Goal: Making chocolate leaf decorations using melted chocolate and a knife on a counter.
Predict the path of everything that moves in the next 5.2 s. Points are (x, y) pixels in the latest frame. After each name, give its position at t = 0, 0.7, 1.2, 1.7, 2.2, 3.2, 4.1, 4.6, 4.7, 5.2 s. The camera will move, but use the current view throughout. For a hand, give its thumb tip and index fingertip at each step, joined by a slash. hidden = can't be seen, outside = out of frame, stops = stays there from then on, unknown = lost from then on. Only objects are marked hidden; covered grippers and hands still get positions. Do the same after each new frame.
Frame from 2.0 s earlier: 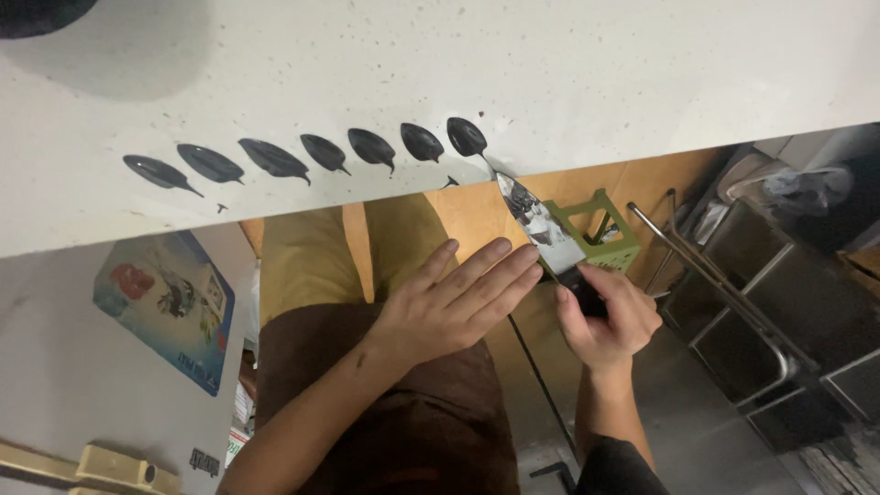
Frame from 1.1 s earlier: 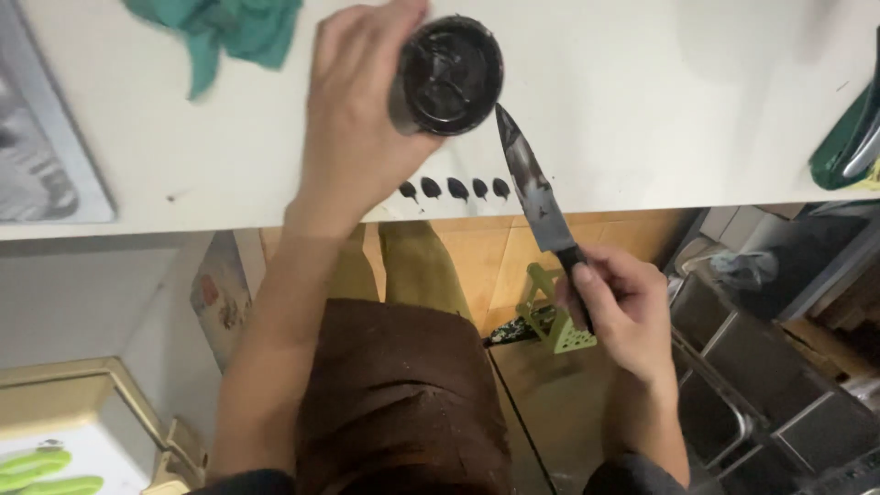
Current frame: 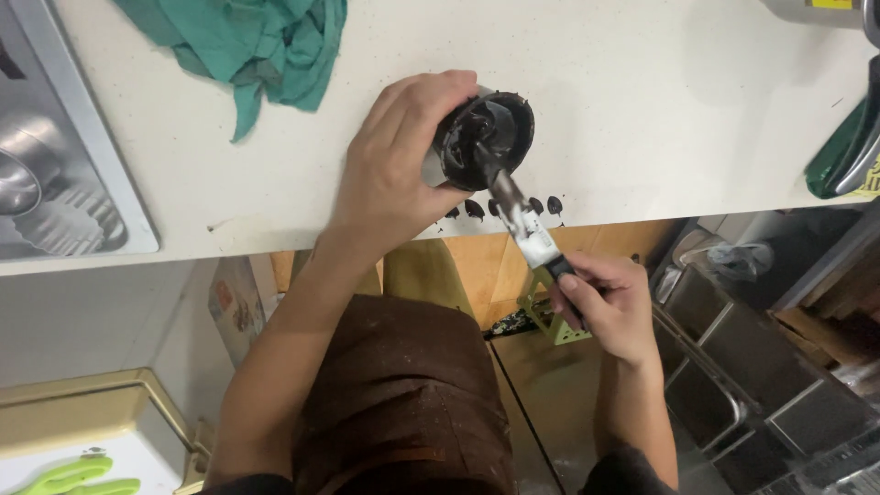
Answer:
black-handled knife: (533, 239) (527, 229) (541, 253) (546, 258) (553, 229) (570, 259) (590, 244) (587, 240) (587, 240) (593, 251)
cup of melted chocolate: (480, 140) (473, 137) (469, 137) (470, 137) (524, 131) (463, 118) stops
left hand: (488, 159)/(473, 87) (492, 166)/(463, 80) (483, 159)/(456, 87) (483, 161)/(462, 83) (529, 158)/(533, 91) (480, 155)/(503, 70) (561, 271)/(587, 253) (559, 270)/(582, 250) (559, 270)/(583, 251) (564, 277)/(593, 258)
right hand: (563, 281)/(551, 253) (553, 272)/(543, 244) (570, 292)/(553, 273) (577, 302)/(562, 279) (568, 270)/(561, 242) (591, 297)/(575, 280) (594, 270)/(615, 263) (592, 268)/(613, 260) (592, 268)/(613, 261) (595, 277)/(613, 268)

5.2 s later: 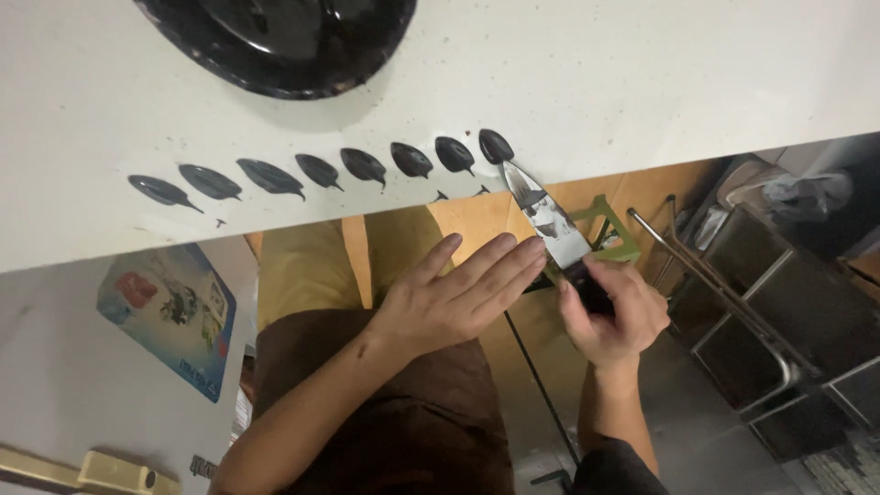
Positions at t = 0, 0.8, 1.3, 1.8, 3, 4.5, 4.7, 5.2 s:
black-handled knife: (558, 238) (566, 250) (574, 213) (523, 202) (474, 235) (501, 249) (497, 209) (498, 209)
cup of melted chocolate: (279, 33) (279, 33) (279, 33) (414, 23) (412, 63) outside outside outside
left hand: (510, 280)/(547, 254) (507, 297)/(551, 278) (373, 97)/outside (421, 53)/outside (441, 95)/outside (418, 47)/outside (416, 35)/outside (402, 57)/outside
right hand: (561, 276)/(587, 262) (568, 286)/(590, 272) (573, 285)/(574, 256) (533, 252)/(555, 232) (506, 310)/(474, 289) (529, 313)/(500, 294) (515, 277)/(488, 259) (523, 271)/(500, 249)

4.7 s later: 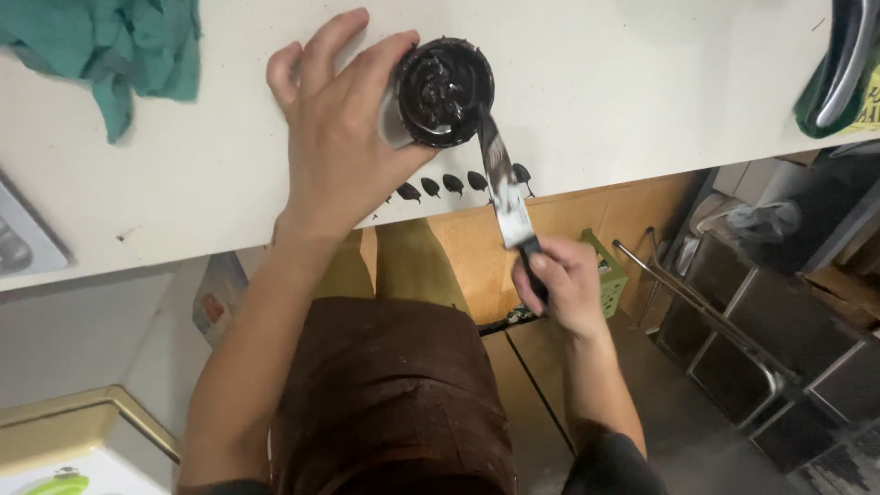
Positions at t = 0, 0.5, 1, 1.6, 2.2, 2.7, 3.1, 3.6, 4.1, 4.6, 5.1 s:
black-handled knife: (513, 216) (512, 219) (529, 229) (583, 224) (571, 214) (572, 218) (581, 230) (589, 236) (572, 225) (532, 218) (505, 226)
cup of melted chocolate: (443, 94) (442, 90) (396, 108) (396, 108) (396, 108) (396, 108) (396, 108) (396, 108) (396, 108) (447, 92) (442, 107)
left hand: (460, 115)/(416, 41) (447, 126)/(417, 40) (398, 161)/(365, 74) (558, 263)/(585, 241) (542, 247)/(570, 224) (543, 252)/(573, 228) (552, 258)/(580, 237) (559, 268)/(591, 249) (421, 162)/(382, 84) (463, 123)/(445, 41) (445, 93)/(459, 71)
right hand: (530, 261)/(510, 251) (534, 261)/(516, 247) (562, 271)/(536, 267) (585, 255)/(602, 240) (582, 241)/(594, 228) (583, 245)/(596, 233) (587, 254)/(601, 242) (596, 262)/(609, 250) (585, 265)/(570, 254) (547, 256)/(559, 233) (545, 267)/(518, 244)

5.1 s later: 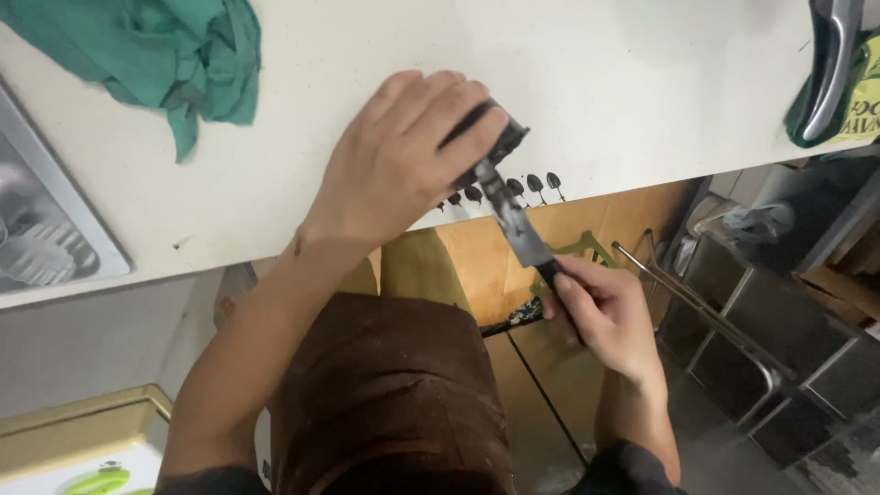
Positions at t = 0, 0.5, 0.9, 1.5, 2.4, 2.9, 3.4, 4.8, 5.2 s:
black-handled knife: (525, 243) (528, 235) (525, 236) (527, 248) (613, 238) (593, 220) (593, 218) (596, 239) (551, 208)
cup of melted chocolate: (478, 138) (477, 141) (476, 136) (468, 125) (424, 121) stops
left hand: (479, 122)/(497, 105) (482, 171)/(474, 94) (486, 163)/(474, 87) (475, 145)/(466, 75) (523, 258)/(546, 252) (566, 252)/(600, 230) (562, 251)/(596, 229) (439, 201)/(458, 167) (484, 159)/(499, 48)
right hand: (564, 284)/(538, 260) (557, 277)/(536, 255) (555, 274)/(535, 252) (559, 283)/(535, 268) (608, 272)/(623, 252) (599, 250)/(615, 234) (598, 246)/(613, 232) (613, 266)/(587, 267) (555, 255)/(574, 230)

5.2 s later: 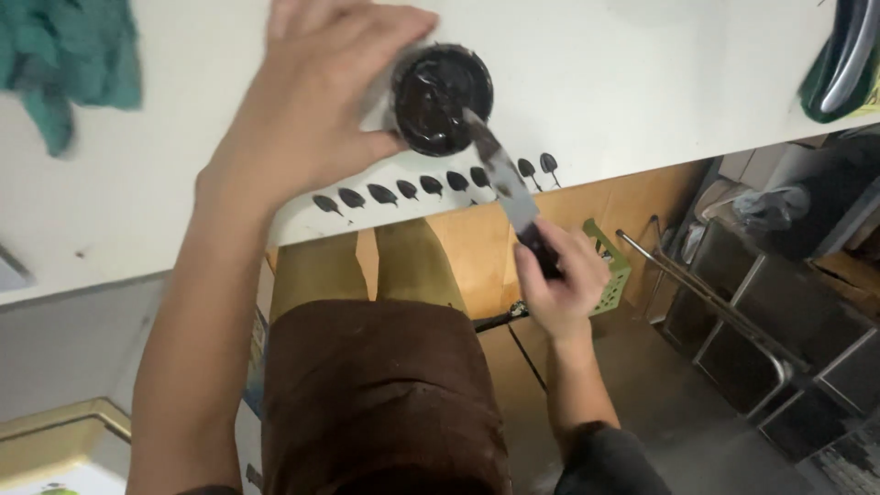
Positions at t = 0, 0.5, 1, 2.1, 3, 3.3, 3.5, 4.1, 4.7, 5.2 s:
black-handled knife: (514, 195) (523, 250) (469, 229) (480, 240) (517, 235) (612, 212) (607, 202) (590, 199) (597, 204) (599, 213)
cup of melted chocolate: (441, 100) (414, 84) (402, 96) (406, 94) outside stops
left hand: (426, 143)/(428, 15) (429, 121)/(426, 36) (418, 103)/(436, 76) (432, 116)/(402, 43) (440, 117)/outside (502, 231)/(521, 211) (573, 243)/(599, 217) (561, 233)/(589, 203) (563, 235)/(593, 209) (569, 237)/(601, 214)
right hand: (521, 245)/(538, 218) (535, 298)/(532, 267) (504, 270)/(486, 238) (514, 272)/(492, 250) (549, 274)/(521, 264) (600, 254)/(616, 234) (608, 238)/(630, 224) (599, 227)/(618, 211) (602, 229)/(623, 217) (601, 241)/(617, 229)

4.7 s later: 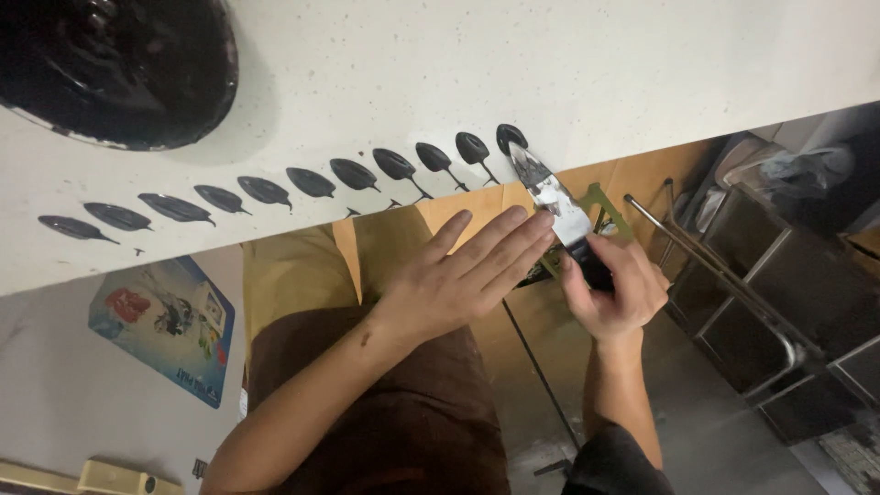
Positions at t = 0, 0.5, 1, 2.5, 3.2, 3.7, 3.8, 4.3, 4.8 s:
black-handled knife: (564, 216) (565, 228) (554, 238) (604, 237) outside outside outside outside outside
left hand: (518, 254)/(551, 228) (517, 265)/(557, 240) (200, 210)/(158, 160) outside outside outside outside outside outside
right hand: (568, 248)/(594, 236) (564, 264)/(587, 248) (576, 287)/(540, 283) (581, 283)/(561, 263) outside outside outside outside outside

